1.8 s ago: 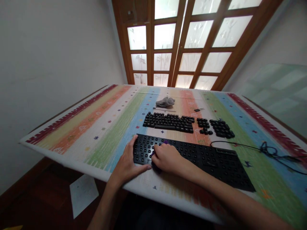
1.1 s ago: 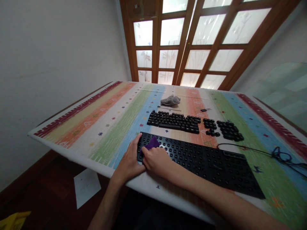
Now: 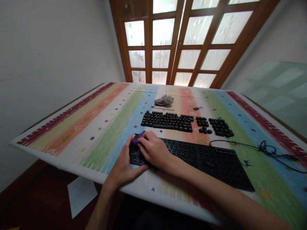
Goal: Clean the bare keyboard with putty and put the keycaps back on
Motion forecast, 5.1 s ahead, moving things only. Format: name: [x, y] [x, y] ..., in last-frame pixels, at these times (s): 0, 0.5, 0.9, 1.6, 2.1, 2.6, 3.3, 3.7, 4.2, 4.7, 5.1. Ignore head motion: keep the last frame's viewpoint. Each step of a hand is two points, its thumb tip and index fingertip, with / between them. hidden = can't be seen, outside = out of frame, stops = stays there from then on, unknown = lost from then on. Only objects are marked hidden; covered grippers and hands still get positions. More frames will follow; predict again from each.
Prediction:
purple cleaning putty: [138, 140] [136, 139] [132, 149] [135, 149] [134, 155] [149, 160] [179, 165] [192, 171] [151, 152] [132, 149] [137, 149]
left hand: [145, 165]/[133, 137] [144, 164]/[131, 136] [140, 162]/[130, 135] [137, 160]/[135, 137] [138, 162]/[136, 138] [144, 164]/[137, 139] stops
right hand: [139, 145]/[138, 144] [138, 154]/[134, 152] [137, 167]/[134, 167] [133, 167]/[128, 162] [142, 171]/[135, 166] [160, 177]/[149, 171] [199, 184]/[179, 176] [222, 187]/[193, 182] [164, 153]/[150, 152] [137, 156]/[134, 155] [150, 153]/[141, 155]

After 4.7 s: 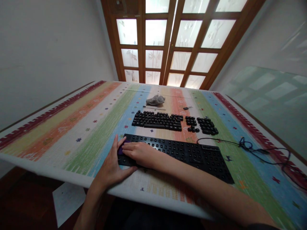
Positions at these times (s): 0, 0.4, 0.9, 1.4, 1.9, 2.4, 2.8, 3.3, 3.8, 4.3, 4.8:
purple cleaning putty: [121, 150] [127, 149] [154, 152] [174, 155] [176, 155] [184, 159] [144, 139] [125, 138] [134, 141] [149, 144] [169, 146]
left hand: [135, 165]/[117, 135] [135, 165]/[118, 135] [135, 164]/[123, 137] [135, 164]/[125, 137] [135, 164]/[125, 137] [135, 164]/[126, 138] [136, 165]/[123, 137] [135, 164]/[128, 139] [134, 165]/[137, 152] stops
right hand: [127, 157]/[123, 156] [140, 154]/[131, 156] [172, 158]/[156, 160] [198, 165]/[178, 161] [198, 163]/[178, 163] [202, 162]/[192, 169] [157, 138]/[144, 139] [133, 145]/[127, 143] [146, 144]/[137, 148] [163, 147]/[152, 150] [187, 149]/[172, 153]

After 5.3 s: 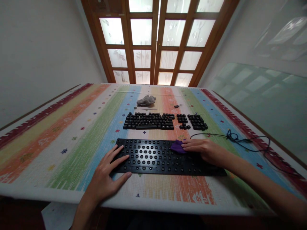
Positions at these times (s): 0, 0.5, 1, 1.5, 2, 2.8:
purple cleaning putty: [178, 147] [193, 148] [186, 167] [184, 169] [211, 175] [194, 147]
right hand: [202, 150]/[182, 151] [220, 156]/[198, 153] [202, 167]/[188, 167] [202, 176]/[188, 173] [231, 178]/[215, 178] [214, 154]/[195, 144]

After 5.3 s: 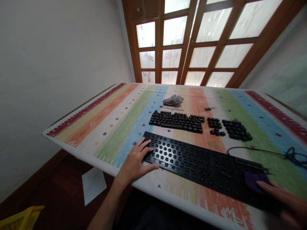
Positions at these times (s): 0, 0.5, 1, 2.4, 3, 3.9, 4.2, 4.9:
purple cleaning putty: hidden hidden hidden [260, 180] [262, 184] [184, 156] [152, 104] [156, 102]
left hand: [157, 166]/[154, 151] [157, 163]/[153, 150] [156, 162]/[153, 149] [156, 162]/[153, 149] [155, 161]/[152, 148] [180, 158]/[186, 153] [151, 105]/[151, 101] [157, 102]/[155, 99]

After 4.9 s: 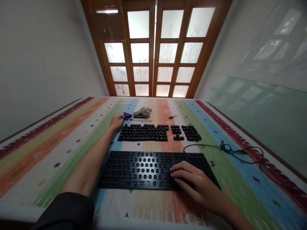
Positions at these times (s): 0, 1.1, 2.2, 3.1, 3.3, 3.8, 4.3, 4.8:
left hand: [127, 116]/[125, 114] [130, 120]/[128, 117] [114, 150]/[115, 152] [114, 154]/[116, 153] [113, 156]/[116, 153] [113, 154]/[114, 152] [112, 155]/[114, 153] [111, 154]/[114, 156]
right hand: [178, 180]/[171, 180] [178, 184]/[169, 184] [160, 184]/[153, 187] [140, 184]/[136, 189] [129, 171]/[125, 174] [119, 153]/[116, 152] [118, 155]/[113, 154] [116, 156]/[115, 158]

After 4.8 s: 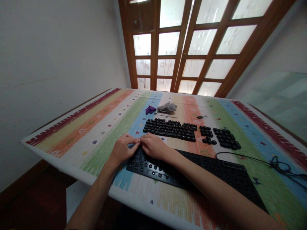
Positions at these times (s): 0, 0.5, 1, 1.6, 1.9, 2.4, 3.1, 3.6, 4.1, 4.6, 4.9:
black keycap: hidden hidden hidden hidden hidden hidden hidden [154, 114] [148, 120] [146, 141] [146, 143]
left hand: [138, 143]/[140, 144] [138, 142]/[140, 145] [138, 144]/[139, 145] [138, 143]/[140, 142] [138, 143]/[139, 145] [139, 143]/[140, 144] [138, 143]/[141, 142] [138, 142]/[140, 142] [140, 144]/[142, 141] [144, 145]/[147, 143] [143, 145]/[146, 143]
right hand: [142, 145]/[141, 147] [141, 145]/[140, 146] [141, 146]/[139, 147] [147, 143]/[142, 141] [153, 129]/[149, 129] [159, 118]/[156, 119] [157, 118]/[154, 118] [155, 118]/[153, 118] [150, 123]/[148, 120] [147, 143]/[144, 141] [147, 143]/[145, 142]

